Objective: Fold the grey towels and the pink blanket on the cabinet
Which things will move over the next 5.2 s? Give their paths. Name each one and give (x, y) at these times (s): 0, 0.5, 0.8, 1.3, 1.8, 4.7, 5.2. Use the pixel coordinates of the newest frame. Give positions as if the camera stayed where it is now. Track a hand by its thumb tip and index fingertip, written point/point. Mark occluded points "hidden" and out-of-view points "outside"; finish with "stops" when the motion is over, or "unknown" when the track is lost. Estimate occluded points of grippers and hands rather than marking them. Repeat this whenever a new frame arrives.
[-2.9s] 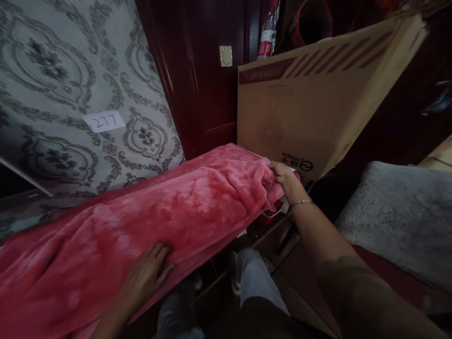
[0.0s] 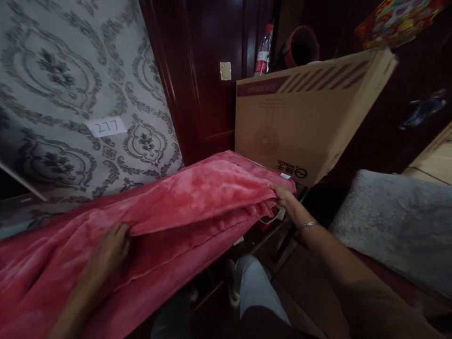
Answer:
pink fleece blanket: (145, 218) (145, 221) (146, 218) (147, 219) (145, 218) (142, 215) (151, 229)
left hand: (128, 235)/(133, 230) (122, 237)/(127, 231) (129, 221)/(133, 215) (133, 232)/(138, 230) (126, 232)/(129, 229) outside/(4, 227) unknown
right hand: (262, 183)/(268, 185) (265, 201)/(269, 205) (265, 180)/(270, 184) (262, 195)/(271, 197) unknown

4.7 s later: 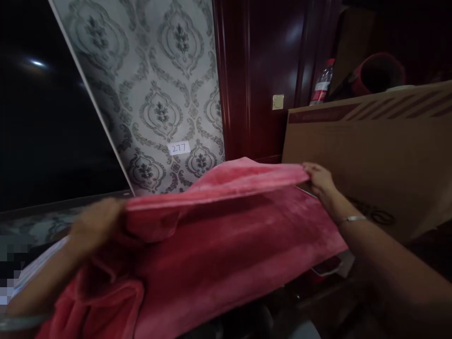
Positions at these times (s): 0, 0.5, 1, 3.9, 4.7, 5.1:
pink fleece blanket: (201, 221) (197, 236) (199, 240) (211, 222) (214, 216) (211, 223)
right hand: (301, 168)/(302, 166) (302, 215)/(301, 214) (313, 229)/(310, 227) (308, 207)/(315, 209) (310, 189)/(308, 189) (318, 212)/(318, 214)

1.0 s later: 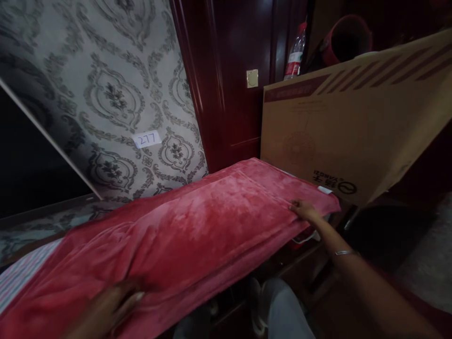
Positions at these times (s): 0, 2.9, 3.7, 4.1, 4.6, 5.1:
pink fleece blanket: (177, 237) (189, 216) (191, 211) (190, 218) (188, 220) (180, 232)
left hand: (136, 290)/(141, 284) (252, 214)/(252, 217) (231, 193)/(234, 194) (234, 219)/(238, 216) (236, 223)/(239, 220) (233, 232)/(235, 230)
right hand: (288, 208)/(286, 206) (284, 188)/(291, 189) (285, 171)/(284, 170) (293, 191)/(293, 193) (287, 190)/(291, 193) (287, 193)/(291, 193)

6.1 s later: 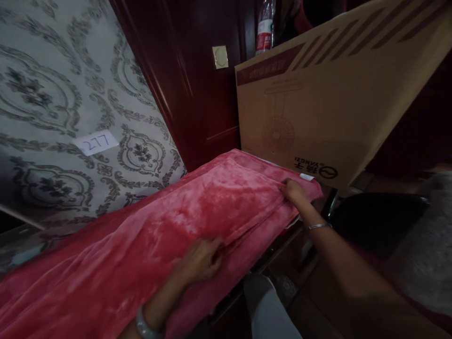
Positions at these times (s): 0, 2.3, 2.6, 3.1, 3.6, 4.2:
pink fleece blanket: (155, 250) (187, 224) (187, 227) (190, 221) stops
left hand: (218, 253)/(225, 248) (175, 191)/(174, 194) (173, 194)/(171, 197) (185, 189)/(180, 184) (200, 196)/(197, 187) (202, 196)/(198, 187)
right hand: (281, 186)/(281, 185) (231, 164)/(232, 163) stops

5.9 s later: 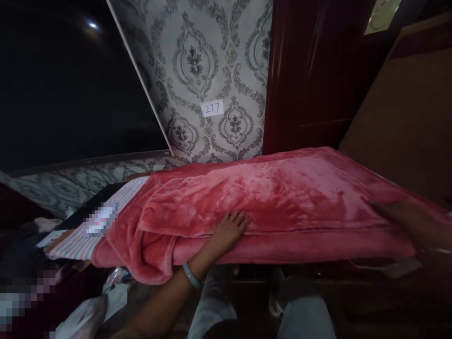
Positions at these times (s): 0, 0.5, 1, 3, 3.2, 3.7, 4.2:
pink fleece blanket: (237, 200) (242, 201) (238, 206) hidden (235, 211) (237, 214) hidden
left hand: (242, 230)/(251, 222) (253, 231)/(259, 226) (238, 248)/(240, 230) unknown

